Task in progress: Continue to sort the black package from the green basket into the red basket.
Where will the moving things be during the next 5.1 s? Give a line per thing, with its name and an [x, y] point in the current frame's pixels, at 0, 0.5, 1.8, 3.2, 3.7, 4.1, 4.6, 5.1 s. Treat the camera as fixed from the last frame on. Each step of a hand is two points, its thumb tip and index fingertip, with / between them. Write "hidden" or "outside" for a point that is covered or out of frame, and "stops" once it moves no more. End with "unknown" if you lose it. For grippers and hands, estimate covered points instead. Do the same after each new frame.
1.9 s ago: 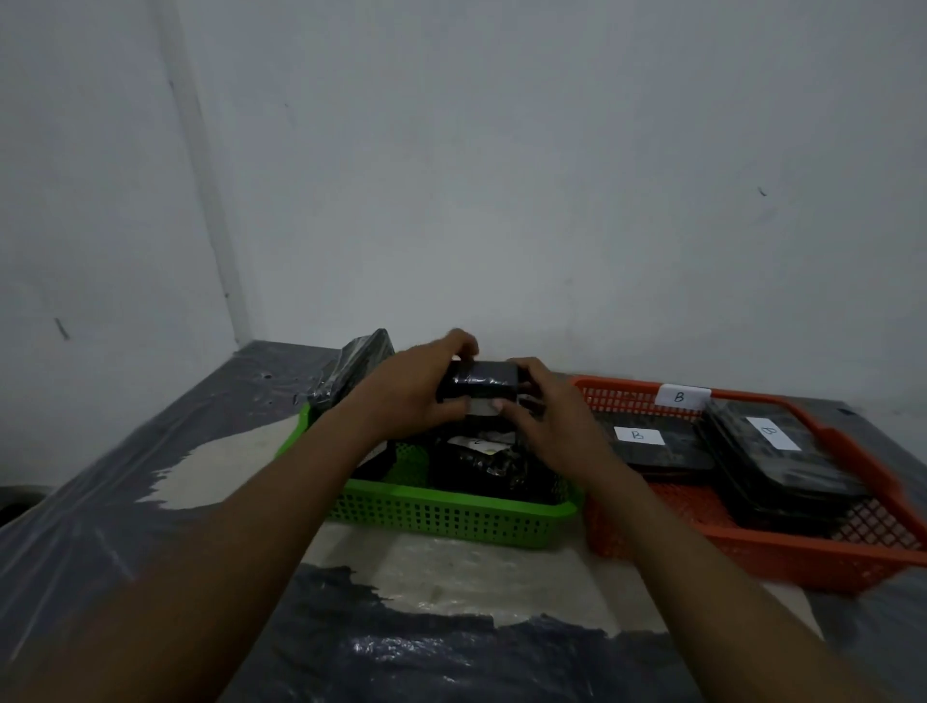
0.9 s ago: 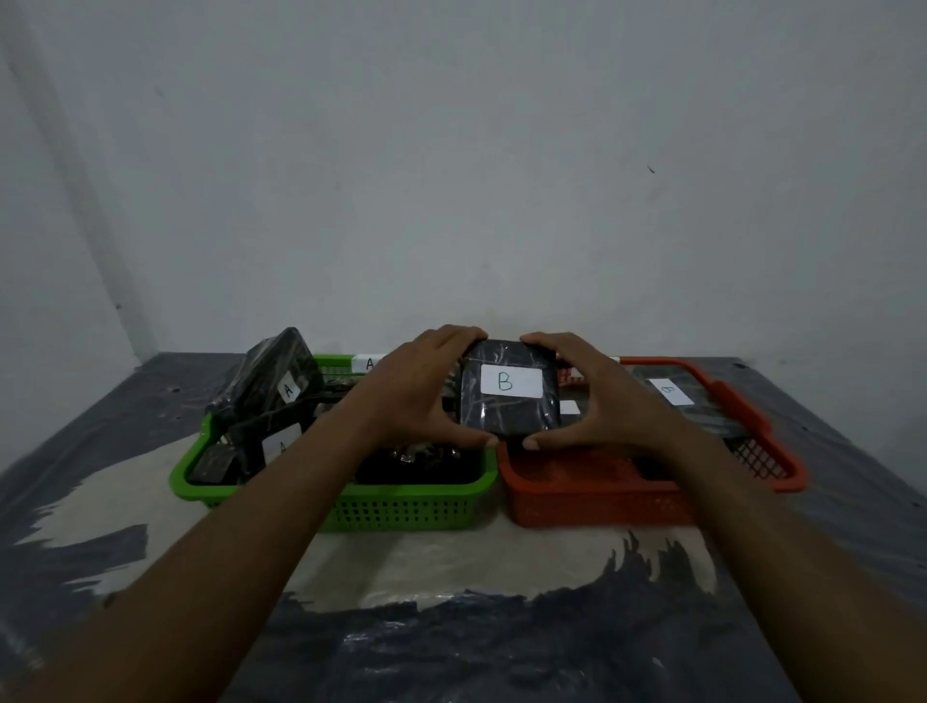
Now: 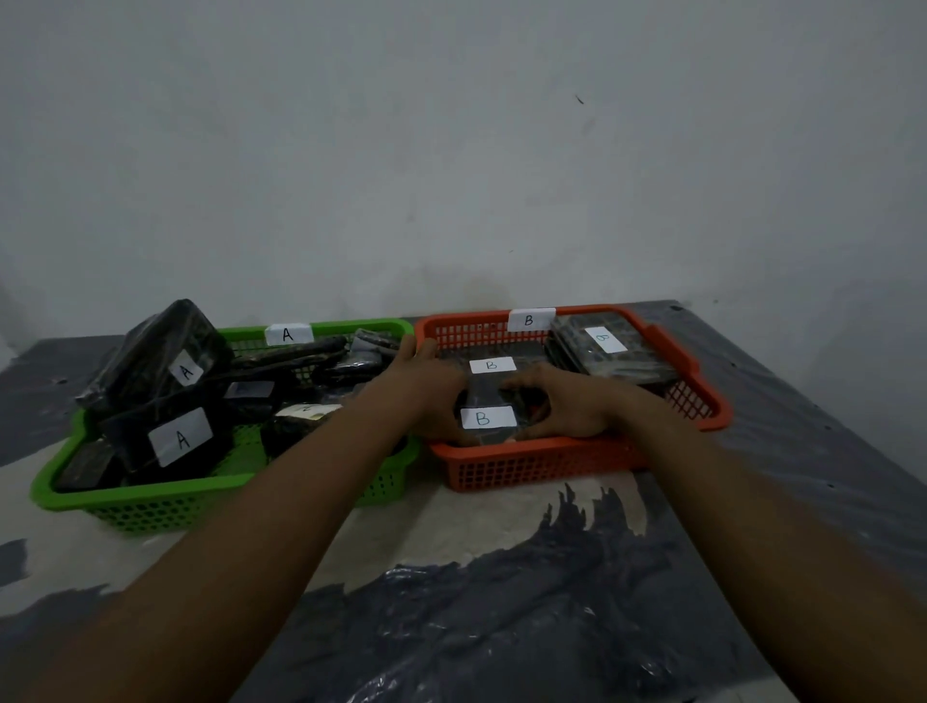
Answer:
wide black package labeled B: hidden hidden hidden hidden [199, 380] [179, 363] [260, 359] [273, 358]
rectangular black package labeled A: [285, 357] [285, 357] [285, 357] [284, 336] [298, 328] stops
left hand: [478, 441]/[469, 394] [462, 428]/[459, 395] [245, 410]/[245, 403] [258, 403]/[289, 359] [199, 400]/[230, 324] [230, 402]/[236, 312] [271, 414]/[277, 328] [280, 402]/[268, 306]
right hand: [514, 438]/[499, 381] [513, 436]/[499, 388] [370, 371]/[376, 367] [370, 372]/[374, 370] [346, 381]/[352, 360] [225, 413]/[235, 314] [306, 393]/[318, 319] [355, 400]/[361, 320]

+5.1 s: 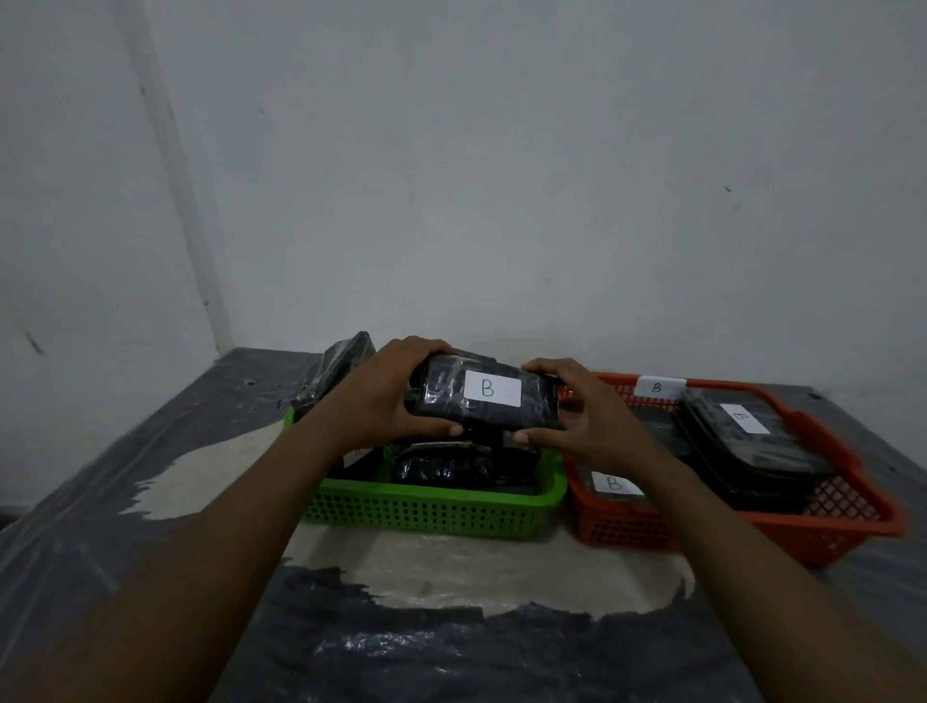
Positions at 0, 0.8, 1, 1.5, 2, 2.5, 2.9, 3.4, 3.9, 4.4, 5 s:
wide black package labeled B: [485, 393] [646, 411] [637, 412] [623, 405] stops
small black package labeled B: hidden [396, 419] [396, 419] [396, 419] [396, 419] [396, 419] [396, 419] [396, 419] [396, 419] [397, 419] [401, 398]
large black package labeled A: [332, 373] [332, 373] [332, 373] [332, 373] [332, 373] [332, 373] [348, 372] [346, 393] [348, 389] stops
left hand: [460, 429]/[456, 347] [614, 440]/[600, 377] [607, 432]/[591, 381] [596, 422]/[583, 390] [601, 425]/[581, 388] [549, 399]/[537, 368] [348, 387]/[344, 362] [306, 381]/[316, 388] [339, 408]/[303, 376] stops
right hand: [517, 438]/[525, 369] [670, 443]/[661, 373] [663, 441]/[659, 378] [644, 431]/[639, 384] [630, 425]/[635, 380] [563, 390]/[553, 376] [423, 414]/[418, 406] [403, 407]/[402, 403] [395, 420]/[414, 418] [392, 441]/[415, 407] [406, 412]/[411, 385]

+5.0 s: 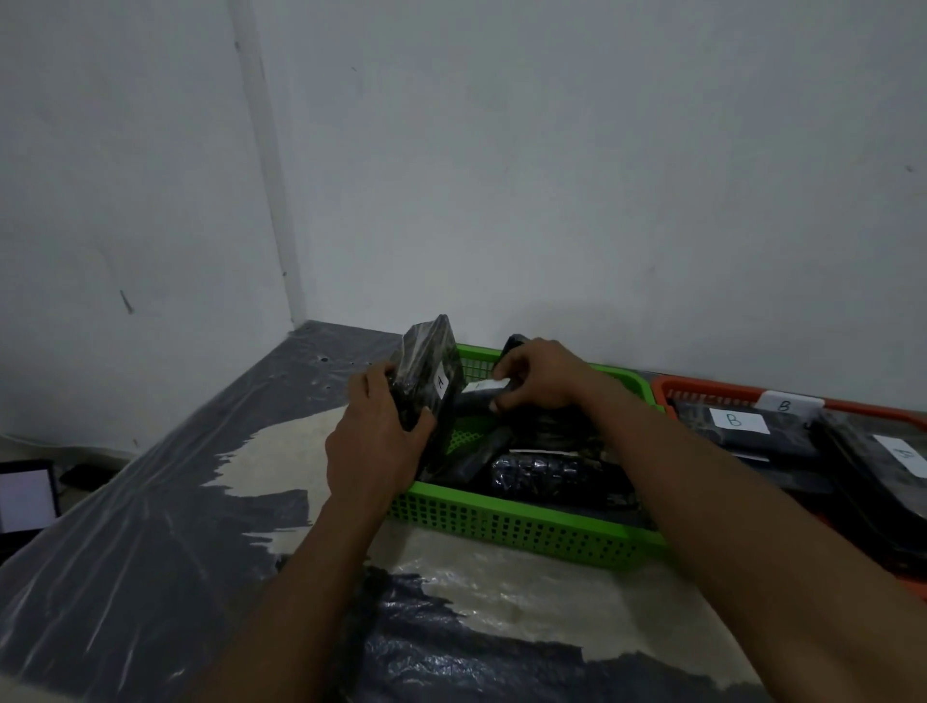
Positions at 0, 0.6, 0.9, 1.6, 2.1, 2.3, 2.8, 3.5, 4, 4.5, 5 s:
small black package labeled B: [485, 393] [521, 393] [601, 411] [739, 455] [728, 463] stops
slim black package labeled A: hidden hidden hidden [563, 426] [563, 426] [563, 426] [563, 426] [573, 428] [569, 428] [581, 440] [548, 375]
left hand: [430, 407]/[391, 370] [519, 425]/[513, 356] [600, 448]/[597, 371] [735, 476]/[738, 418] [709, 480]/[690, 437] [706, 482]/[687, 442] [713, 479]/[702, 431] [574, 440]/[543, 440] [567, 417]/[542, 423] [608, 428]/[590, 415] [541, 321]/[554, 314]
right hand: [494, 410]/[498, 380] [543, 424]/[543, 368] [625, 447]/[616, 372] [771, 490]/[764, 420] [746, 489]/[745, 429] [744, 491]/[742, 431] [738, 494]/[738, 432] [622, 413]/[632, 381] [619, 420]/[633, 394] [632, 413]/[634, 394] [606, 400]/[616, 374]

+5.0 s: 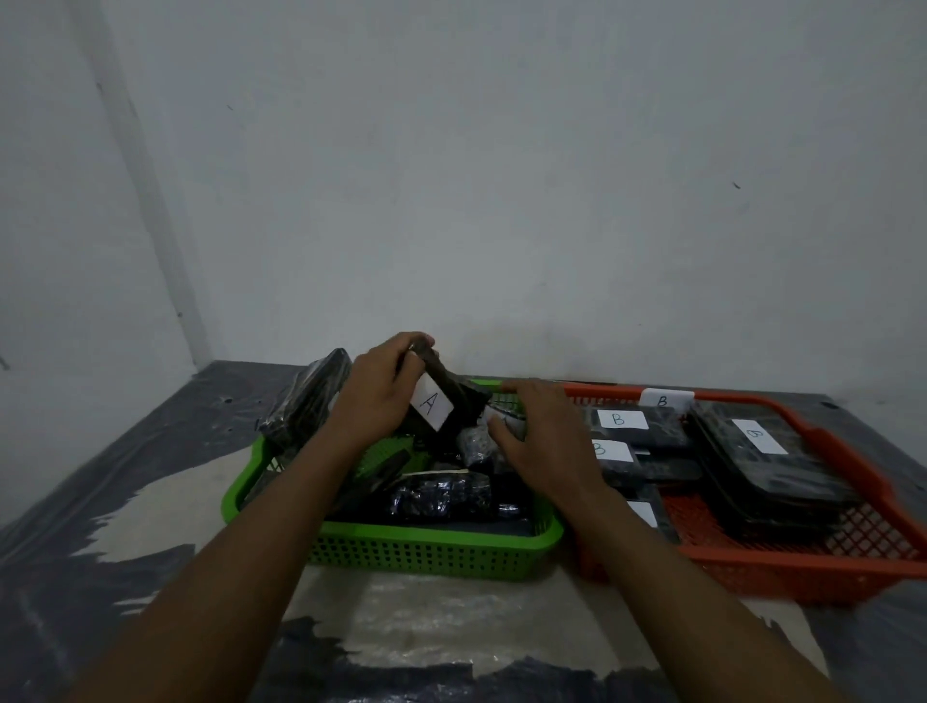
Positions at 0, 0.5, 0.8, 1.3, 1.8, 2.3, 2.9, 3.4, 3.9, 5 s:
slim black package labeled A: [436, 396] [431, 391] [425, 372] [407, 424] [381, 434] [361, 442] stops
tiny black package labeled B: [397, 425] [397, 425] [397, 425] [397, 425] [397, 425] [397, 425] [397, 425] [394, 439] [402, 440] [483, 432]
large black package labeled A: [307, 399] [307, 399] [307, 399] [307, 399] [307, 399] [307, 399] [307, 399] [318, 398] [326, 396] [314, 410]
rectangular black package labeled A: [438, 392] [438, 392] [438, 392] [438, 392] [421, 396] [402, 400] [411, 405] [428, 401] stops
left hand: [416, 345]/[432, 337] [386, 363]/[404, 342] [394, 358]/[400, 344] [365, 413]/[374, 411] [358, 430]/[346, 421] [350, 427]/[342, 415] [334, 433]/[340, 428] [345, 434]/[321, 376] [349, 434]/[326, 379] [463, 453]/[461, 397]
right hand: [489, 414]/[499, 388] [472, 388]/[462, 373] [458, 360]/[442, 351] [436, 397]/[423, 390] [406, 391]/[391, 391] [401, 400]/[382, 378] [423, 423]/[421, 409] [390, 452]/[391, 415] [408, 442]/[401, 423] [501, 452]/[497, 404]

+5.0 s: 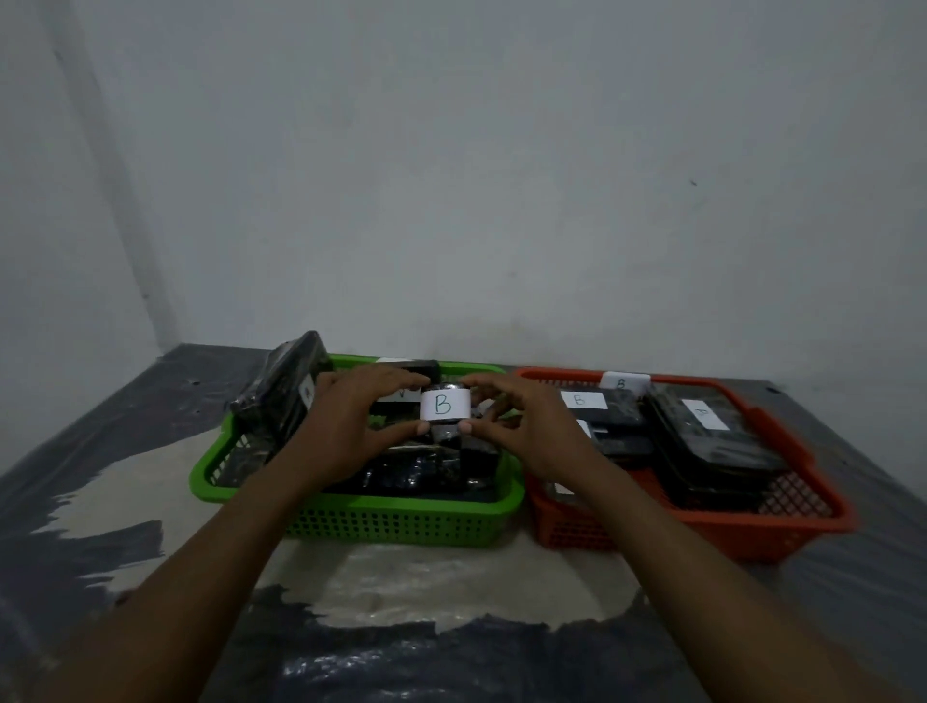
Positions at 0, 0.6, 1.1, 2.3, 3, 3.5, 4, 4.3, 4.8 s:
tiny black package labeled B: [446, 406] [639, 422] [644, 471] [641, 485] stops
small square black package labeled A: hidden [458, 423] [458, 423] [458, 423] [458, 416] [446, 393] [444, 369] [422, 366] [359, 381]
left hand: [428, 426]/[426, 374] [626, 435]/[620, 404] [634, 480]/[620, 445] [596, 413]/[589, 397] [444, 442]/[438, 419] [440, 413]/[447, 374] [431, 364]/[437, 366] [409, 352]/[415, 365] [347, 389]/[357, 368]
right hand: [464, 426]/[461, 380] [645, 436]/[632, 392] [654, 483]/[655, 458] [592, 424]/[587, 405] [482, 402]/[477, 393] [477, 402]/[455, 376] [471, 373]/[458, 365] [430, 396]/[425, 334] [364, 402]/[369, 378]

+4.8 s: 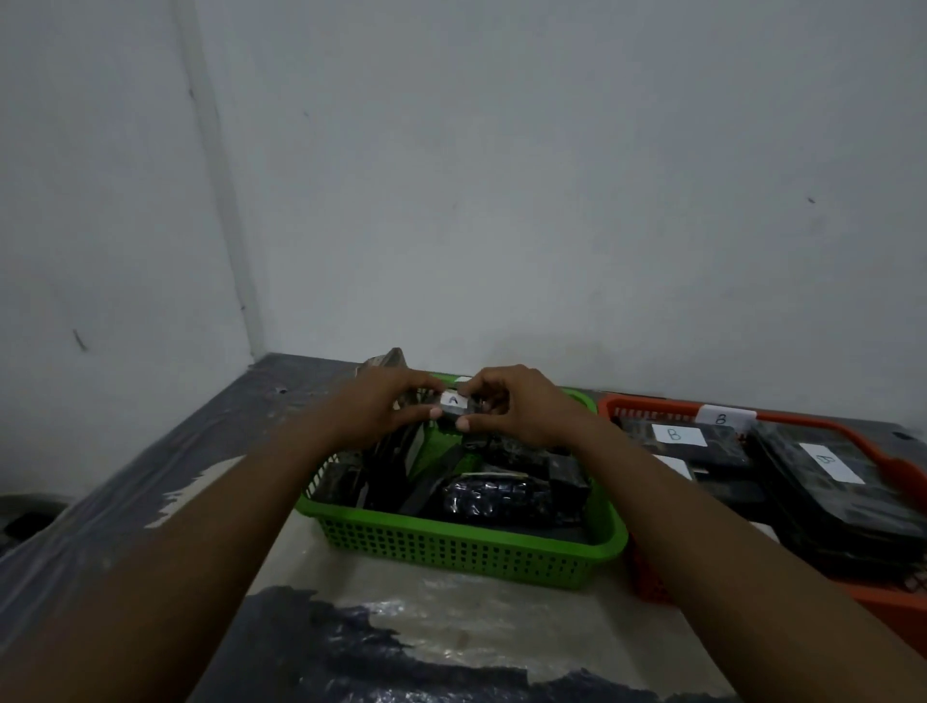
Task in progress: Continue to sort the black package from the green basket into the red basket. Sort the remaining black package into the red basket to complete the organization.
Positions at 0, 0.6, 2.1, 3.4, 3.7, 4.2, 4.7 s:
small square black package labeled A: [455, 404] [443, 442] hidden [463, 448] stops
narrow black package labeled B: [514, 455] hidden [520, 401] [803, 492] [885, 547] [885, 565] [873, 580]
left hand: [442, 411]/[449, 389] [424, 420]/[426, 418] [519, 428]/[530, 405] [819, 524]/[805, 470] [894, 565]/[884, 519] [882, 568]/[859, 543] [838, 575]/[840, 556]
right hand: [458, 425]/[460, 400] [470, 434]/[460, 422] [529, 412]/[533, 384] [862, 540]/[820, 470] outside/[913, 523] outside/[916, 553] outside/[917, 572]

